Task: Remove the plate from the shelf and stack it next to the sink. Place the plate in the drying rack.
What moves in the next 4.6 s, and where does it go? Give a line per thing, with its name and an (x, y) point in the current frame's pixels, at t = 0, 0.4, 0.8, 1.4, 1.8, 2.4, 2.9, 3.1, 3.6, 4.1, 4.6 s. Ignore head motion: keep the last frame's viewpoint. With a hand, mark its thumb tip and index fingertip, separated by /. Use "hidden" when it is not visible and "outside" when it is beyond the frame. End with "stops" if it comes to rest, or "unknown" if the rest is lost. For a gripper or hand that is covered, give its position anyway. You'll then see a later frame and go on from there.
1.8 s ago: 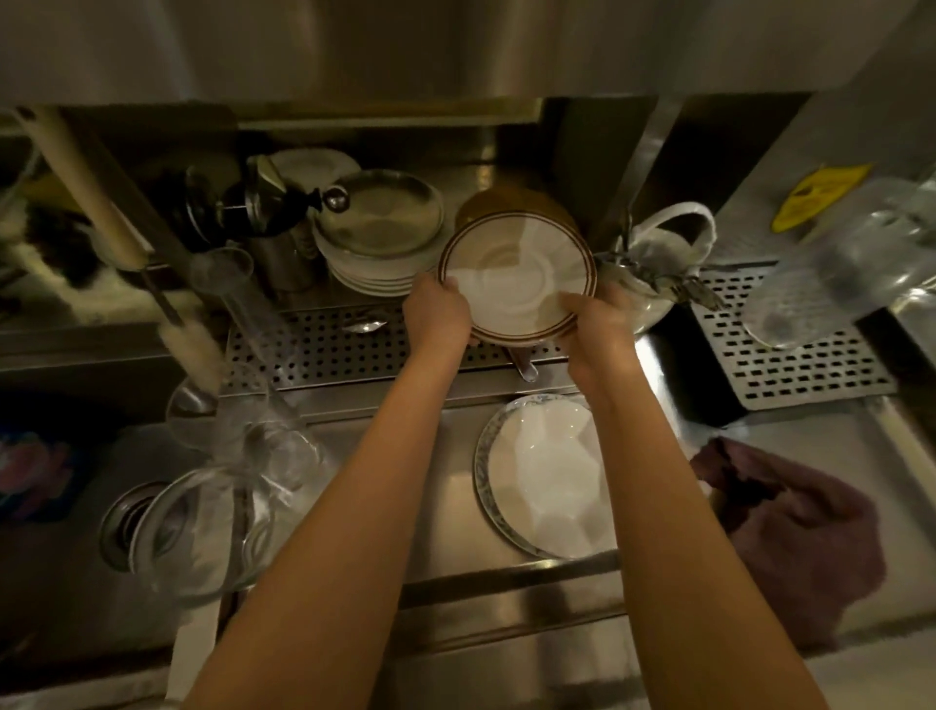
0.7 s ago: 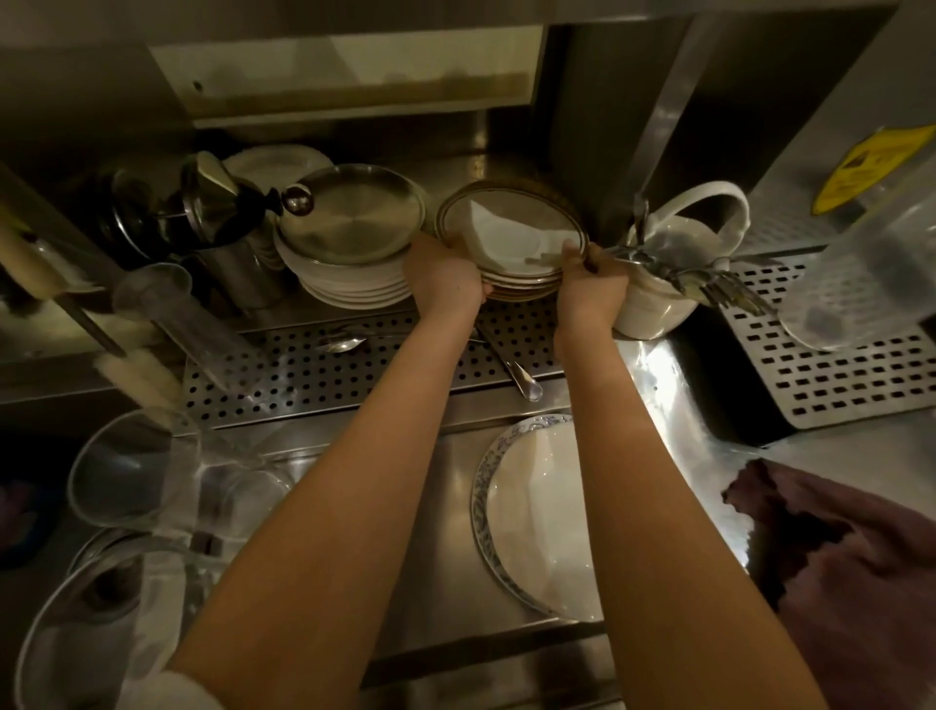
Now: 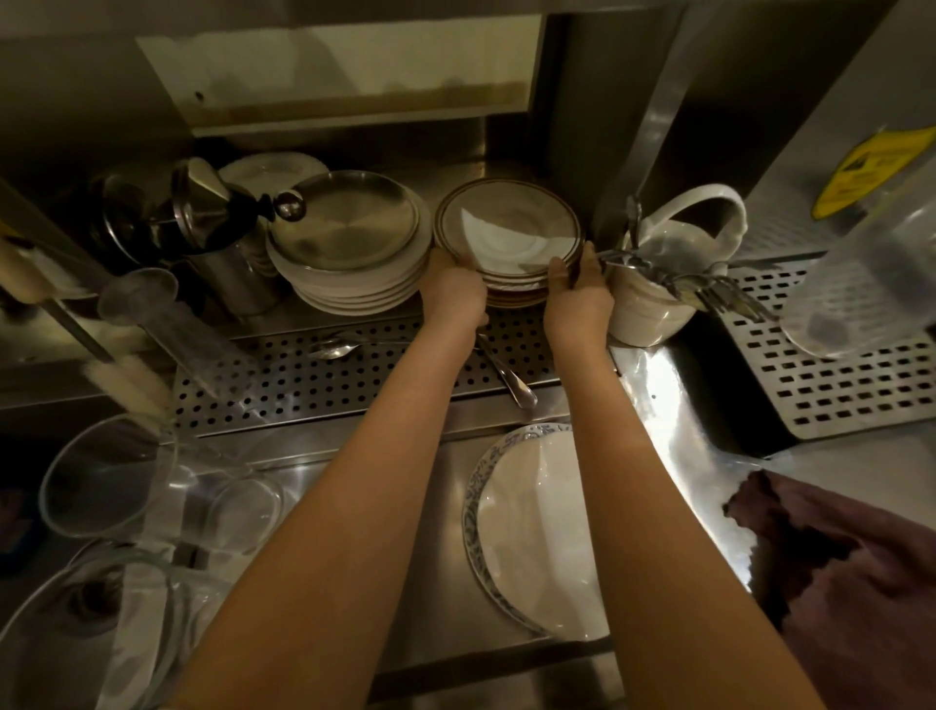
left hand: (456, 269)/(470, 262) (466, 267)/(464, 257) (468, 257)/(455, 257) (476, 297)/(488, 311) (479, 240)/(468, 251) unknown
right hand: (559, 257)/(580, 244) (557, 249)/(571, 250) (562, 263)/(564, 248) (543, 293)/(518, 270) (537, 220)/(497, 207) unknown

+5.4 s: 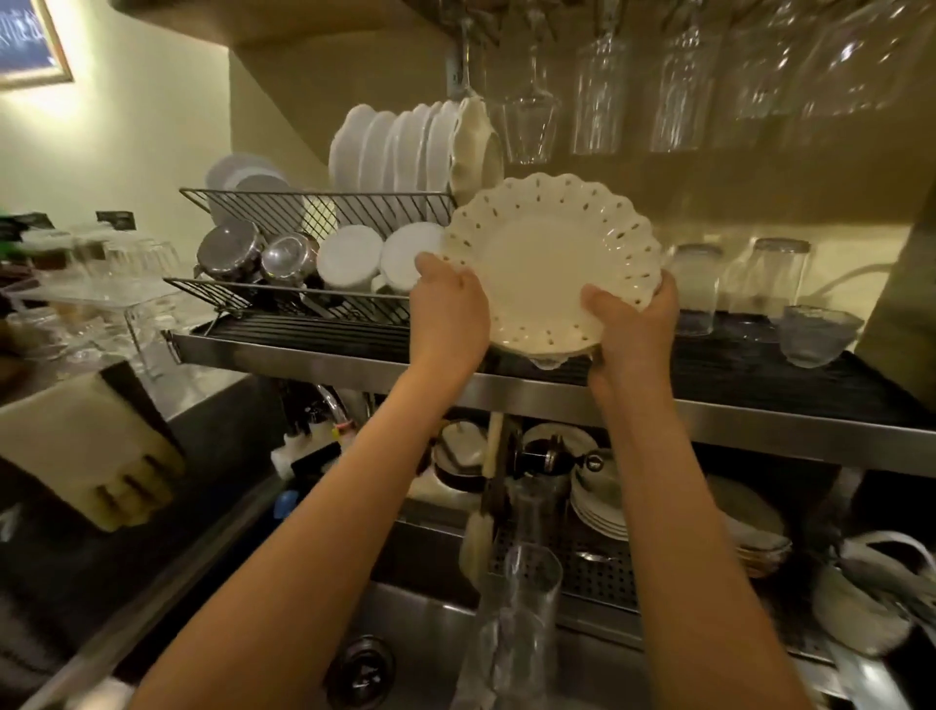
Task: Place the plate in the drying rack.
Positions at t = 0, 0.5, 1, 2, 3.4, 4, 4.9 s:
cream scalloped plates with pierced rims: (551, 265) (388, 237) (353, 180) (329, 91) (300, 130) (309, 153) (317, 185)
left hand: (452, 264)/(447, 263) (286, 224)/(286, 226) (257, 180)/(254, 184) (299, 101)/(314, 99) (285, 97)/(317, 110) (284, 104)/(317, 132) (301, 132)/(309, 152)
right hand: (577, 291)/(625, 256) (386, 269)/(464, 231) (346, 201)/(408, 166) (337, 104)/(377, 57) (282, 133)/(292, 64) (277, 140)/(294, 76) (302, 152)/(309, 145)

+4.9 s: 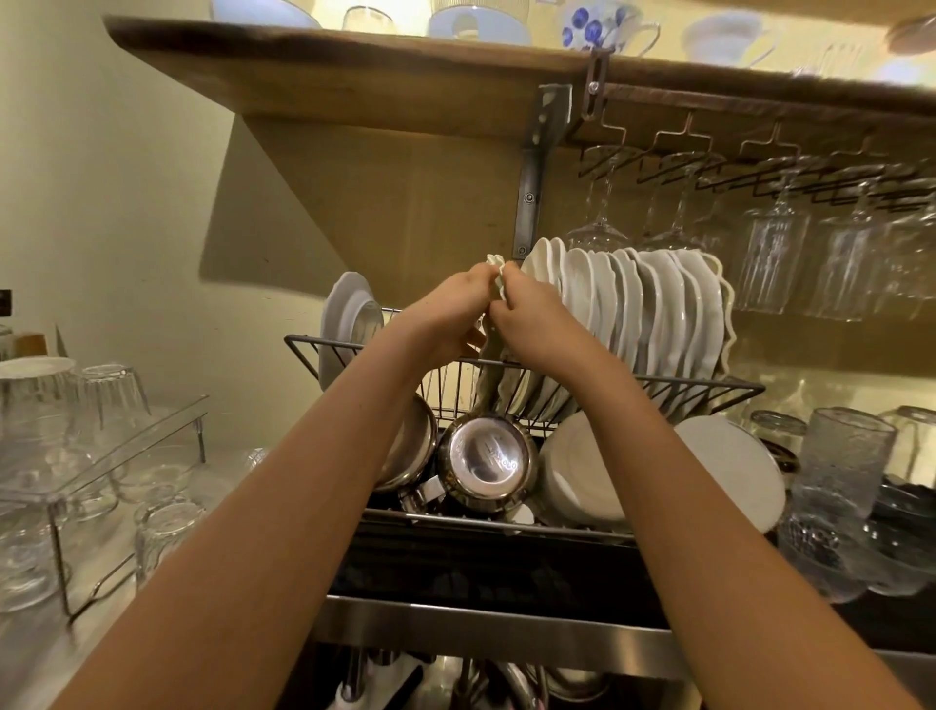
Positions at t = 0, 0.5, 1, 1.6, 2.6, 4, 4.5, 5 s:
cream scalloped plates with pierced rims: (494, 334) (495, 333) (498, 334) (503, 333) (508, 335) (519, 320) stops
left hand: (496, 266)/(518, 298) (499, 254)/(516, 304) (509, 246)/(516, 295) (511, 293)/(523, 307) (514, 299)/(534, 304) (489, 326)/(501, 320) (695, 410)/(743, 416) outside
right hand: (492, 292)/(482, 278) (497, 269)/(506, 266) (512, 252)/(523, 261) (516, 246)/(532, 244) (526, 241)/(536, 254) (569, 296)/(567, 340) (788, 371)/(762, 404) outside

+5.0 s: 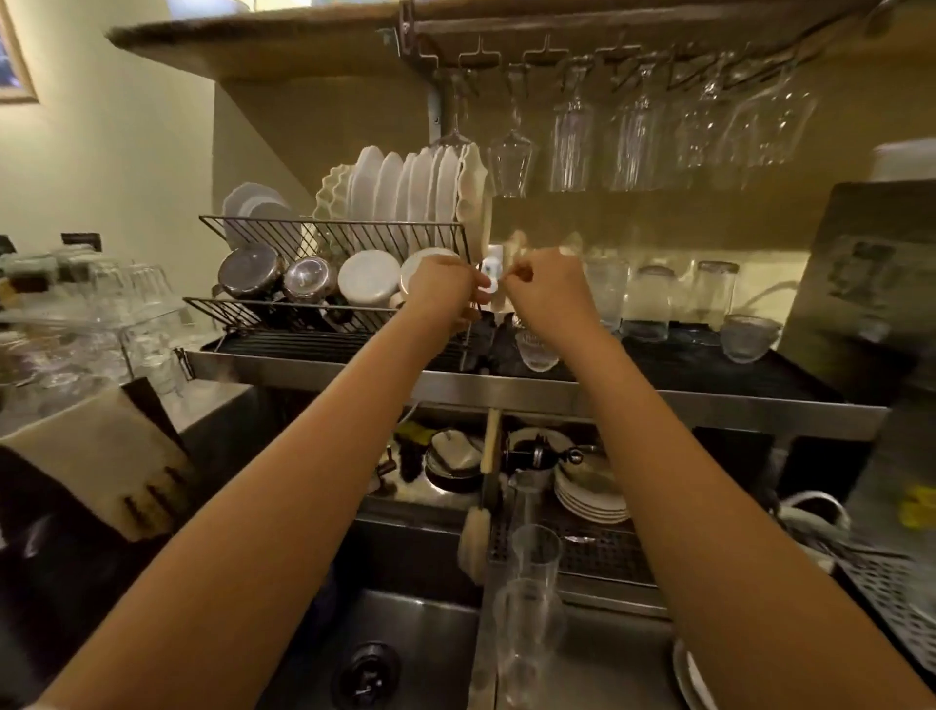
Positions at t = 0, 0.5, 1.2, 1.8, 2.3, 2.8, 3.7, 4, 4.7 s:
white petal plate and blue-rimmed plate pair: (692, 678) (692, 678) (692, 678) (692, 678) (702, 697) (695, 705) (670, 659) (662, 599) (572, 548)
left hand: (474, 287)/(491, 289) (527, 417)/(540, 419) (665, 588)/(688, 597) (716, 647)/(708, 652) (706, 683)/(663, 667) (692, 680)/(654, 664) (677, 649)/(634, 633) (688, 595)/(636, 571) (564, 551)/(518, 514)
right hand: (514, 273)/(509, 291) (554, 399)/(540, 403) (732, 603)/(721, 626) (796, 646)/(812, 666) (775, 670)/(766, 646) (752, 669)/(766, 658) (741, 636)/(755, 626) (750, 593)/(762, 580) (654, 586)/(643, 551)

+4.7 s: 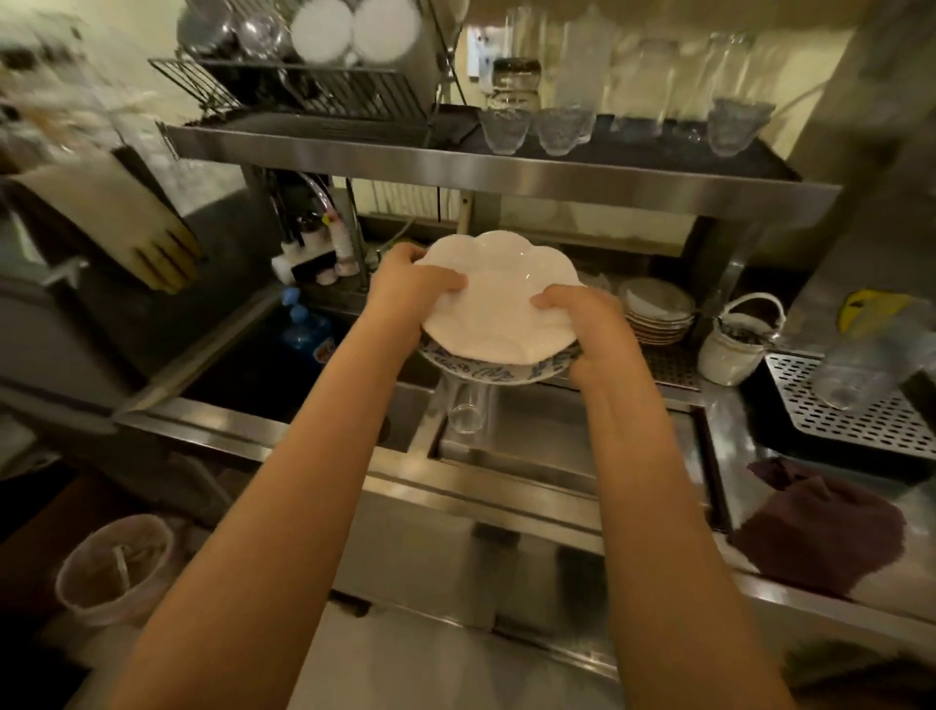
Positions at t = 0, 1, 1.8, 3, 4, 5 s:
white petal plate and blue-rimmed plate pair: (499, 305) (328, 70) outside outside outside outside
left hand: (463, 274)/(436, 252) (282, 42)/(267, 20) outside outside outside outside
right hand: (530, 300)/(539, 288) (344, 60)/(372, 43) outside outside outside outside

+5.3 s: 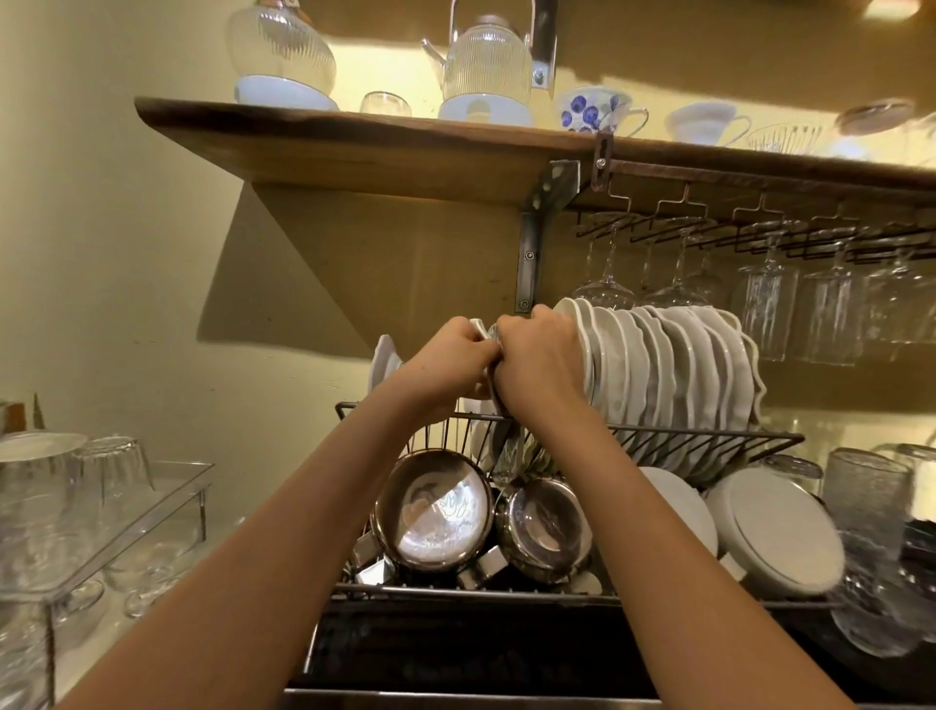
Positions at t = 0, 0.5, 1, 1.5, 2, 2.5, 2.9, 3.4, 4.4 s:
white petal plate and blue-rimmed plate pair: (490, 392) (492, 389) (494, 400) (496, 406) (503, 407) (506, 407) (506, 408) (518, 401) (518, 401)
left hand: (498, 348)/(509, 360) (490, 353)/(498, 358) (494, 385)/(502, 378) (486, 395)/(504, 384) (495, 389)/(513, 390) (497, 392)/(510, 399) (501, 386)/(511, 395) (478, 365)/(492, 376) (572, 397)/(573, 394)
right hand: (501, 333)/(501, 344) (512, 326)/(510, 334) (504, 315)/(510, 321) (503, 319)/(507, 323) (507, 326)/(516, 343) (521, 327)/(525, 341) (527, 319)/(520, 324) (536, 318)/(518, 316) (660, 383)/(625, 393)

